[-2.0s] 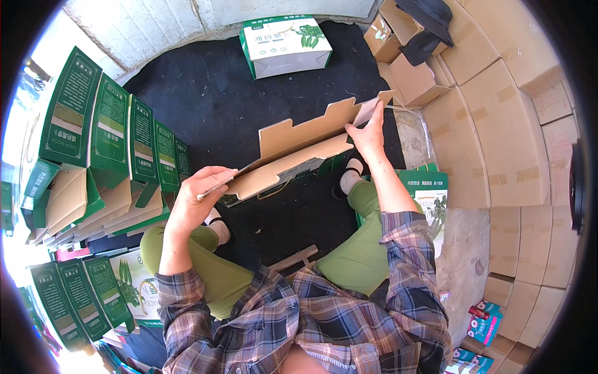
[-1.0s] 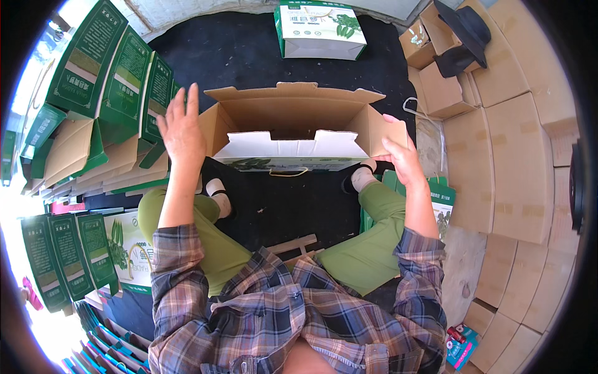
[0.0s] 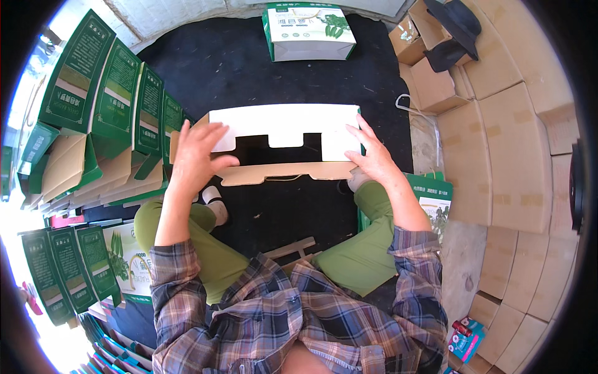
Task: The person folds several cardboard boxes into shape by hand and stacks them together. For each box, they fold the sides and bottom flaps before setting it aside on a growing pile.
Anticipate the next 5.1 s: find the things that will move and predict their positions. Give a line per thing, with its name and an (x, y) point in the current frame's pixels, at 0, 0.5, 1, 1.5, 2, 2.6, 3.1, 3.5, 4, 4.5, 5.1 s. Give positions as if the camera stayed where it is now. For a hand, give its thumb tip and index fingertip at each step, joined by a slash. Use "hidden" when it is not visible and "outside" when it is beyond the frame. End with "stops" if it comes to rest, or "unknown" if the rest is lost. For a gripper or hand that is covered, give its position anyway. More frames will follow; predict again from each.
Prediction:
left hand: (235, 160)/(225, 122) (225, 188)/(212, 123) (236, 149)/(241, 129) (254, 166)/(250, 140) (229, 133)/(212, 111) (193, 126)/(211, 123) (211, 140)/(222, 146) (211, 142)/(220, 143) (227, 152)/(211, 125) (229, 157)/(217, 124) (235, 169)/(225, 126)
right hand: (349, 152)/(348, 125) (351, 148)/(349, 124) (333, 159)/(333, 123) (335, 165)/(334, 139) (359, 125)/(365, 111) (378, 120)/(363, 120) (359, 141)/(352, 138) (361, 160)/(355, 148) (350, 134)/(346, 121) (314, 145)/(314, 140) (360, 156)/(358, 132)

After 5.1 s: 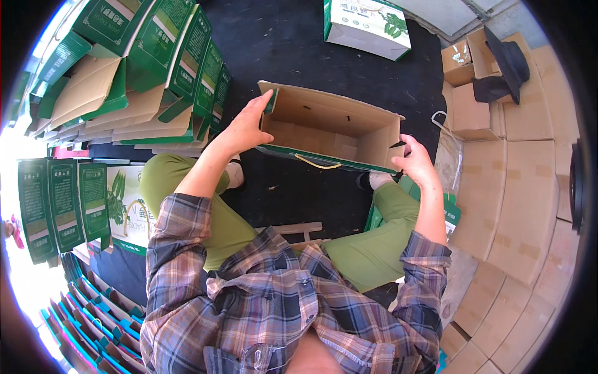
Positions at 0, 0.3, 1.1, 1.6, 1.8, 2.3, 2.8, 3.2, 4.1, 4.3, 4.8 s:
green and white cardboard gift box: (330, 129) (328, 131) (325, 129) (327, 128) (324, 127) (327, 126) (326, 127) (341, 96) (101, 224) (127, 213) (133, 210)
left hand: (270, 135)/(271, 89) (277, 146)/(274, 93) (265, 121)/(275, 99) (280, 149)/(290, 119) (280, 149)/(290, 118) (287, 150)/(294, 115) (316, 154)/(316, 124) (330, 138)/(306, 89) (105, 290)/(102, 267) (120, 261)/(121, 248) (119, 251)/(122, 239)
right hand: (394, 157)/(397, 134) (377, 156)/(382, 132) (371, 157)/(376, 131) (366, 168)/(366, 135) (366, 168)/(365, 135) (364, 168)/(365, 131) (393, 141)/(399, 121) (473, 133)/(470, 127) (428, 109)/(426, 101) (421, 114)/(420, 105) (419, 117)/(419, 109)

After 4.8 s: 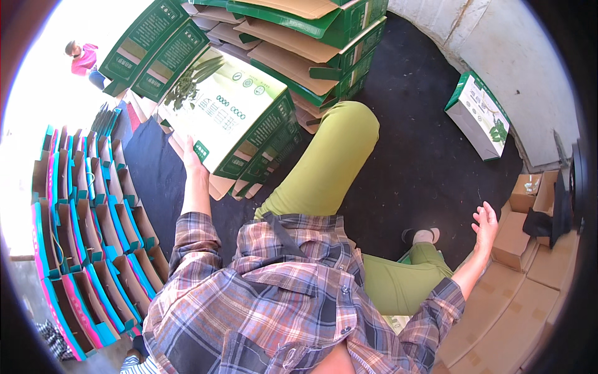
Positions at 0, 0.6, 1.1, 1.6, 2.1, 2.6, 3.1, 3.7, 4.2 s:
green and white cardboard gift box: (227, 114) (231, 102) stops
green and white cardboard gift box: (396, 324) (396, 324) (396, 324) (396, 324) (396, 324) (432, 309) (438, 312) (501, 284) (540, 246)
left hand: (187, 132)/(195, 127) (290, 162)/(292, 149) (295, 181)/(291, 172) (300, 149)/(301, 144) (414, 145)/(426, 143) (385, 161)/(397, 157) (389, 171)/(401, 165) (395, 160)/(407, 152) (399, 153)/(413, 145)
right hand: (483, 205)/(485, 200) (479, 207)/(482, 200) (486, 207)/(487, 203) (487, 253)/(489, 249) (382, 289)/(380, 286) (378, 293)/(378, 284) (396, 327)/(395, 321) (467, 306)/(465, 299) (508, 298)/(511, 293)

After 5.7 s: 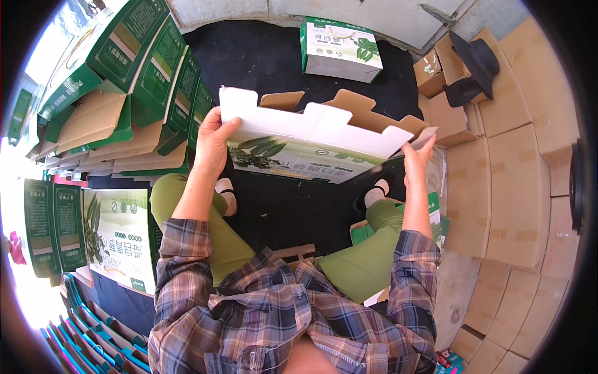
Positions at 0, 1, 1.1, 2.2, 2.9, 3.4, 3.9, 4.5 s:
green and white cardboard gift box: (318, 138) (318, 139) (318, 140) (313, 138) (313, 145) (314, 151) (309, 184) (320, 145)
left hand: (237, 116)/(234, 107) (261, 136)/(267, 104) (259, 135)/(262, 101) (259, 129)/(260, 90) (263, 118)/(255, 102) (277, 137)/(276, 106) (247, 127)/(252, 137) (247, 130)/(255, 141)
right hand: (400, 134)/(433, 132) (397, 144)/(401, 121) (398, 145)/(401, 122) (369, 154)/(371, 124) (372, 149)/(371, 136) (356, 152)/(369, 129) (373, 160)/(362, 171) (384, 156)/(378, 156)

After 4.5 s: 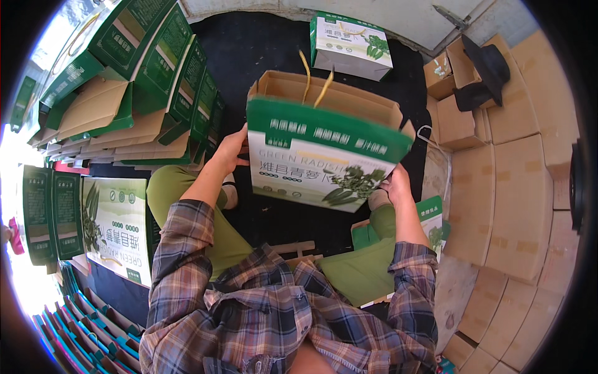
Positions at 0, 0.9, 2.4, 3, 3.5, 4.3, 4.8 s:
left hand: (250, 121)/(259, 133) (287, 113)/(283, 84) (272, 138)/(264, 115) (264, 132)/(265, 113) (277, 160)/(283, 128) (294, 167)/(302, 140) (307, 175)/(296, 138)
right hand: (390, 156)/(384, 155) (372, 147)/(379, 137) (363, 147)/(370, 137) (361, 162)/(367, 143) (353, 177)/(355, 147) (357, 178)/(363, 147) (437, 139)/(439, 132)

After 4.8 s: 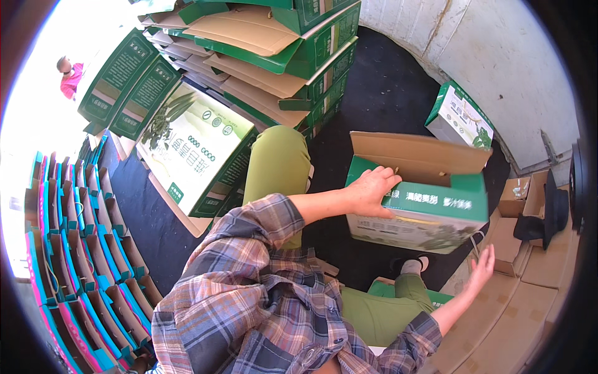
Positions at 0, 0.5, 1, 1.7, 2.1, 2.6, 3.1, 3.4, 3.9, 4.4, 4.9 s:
green and white cardboard gift box: (418, 192) (382, 134) (165, 137) (176, 131) (185, 139) stops
green and white cardboard gift box: (411, 299) (411, 299) (411, 299) (411, 299) (411, 299) (411, 299) (418, 328) (418, 333) (449, 349) (495, 313) (454, 194)
left hand: (386, 215)/(396, 180) (266, 166)/(273, 132) (114, 182)/(123, 166) (130, 163)/(140, 154) (128, 143)/(115, 132) (354, 174)/(370, 167) (338, 183)/(353, 176) (341, 184)/(357, 178) (342, 188)/(357, 179) (356, 187)/(370, 176) (365, 91)/(361, 88)
right hand: (487, 248)/(491, 244) (475, 233)/(477, 226) (461, 229)/(466, 220) (454, 232)/(461, 223) (484, 260)/(489, 252) (387, 320)/(385, 318) (357, 323)/(353, 317) (356, 332)/(353, 322) (394, 366)/(395, 366) (471, 347)/(473, 344) (490, 279)/(499, 269)

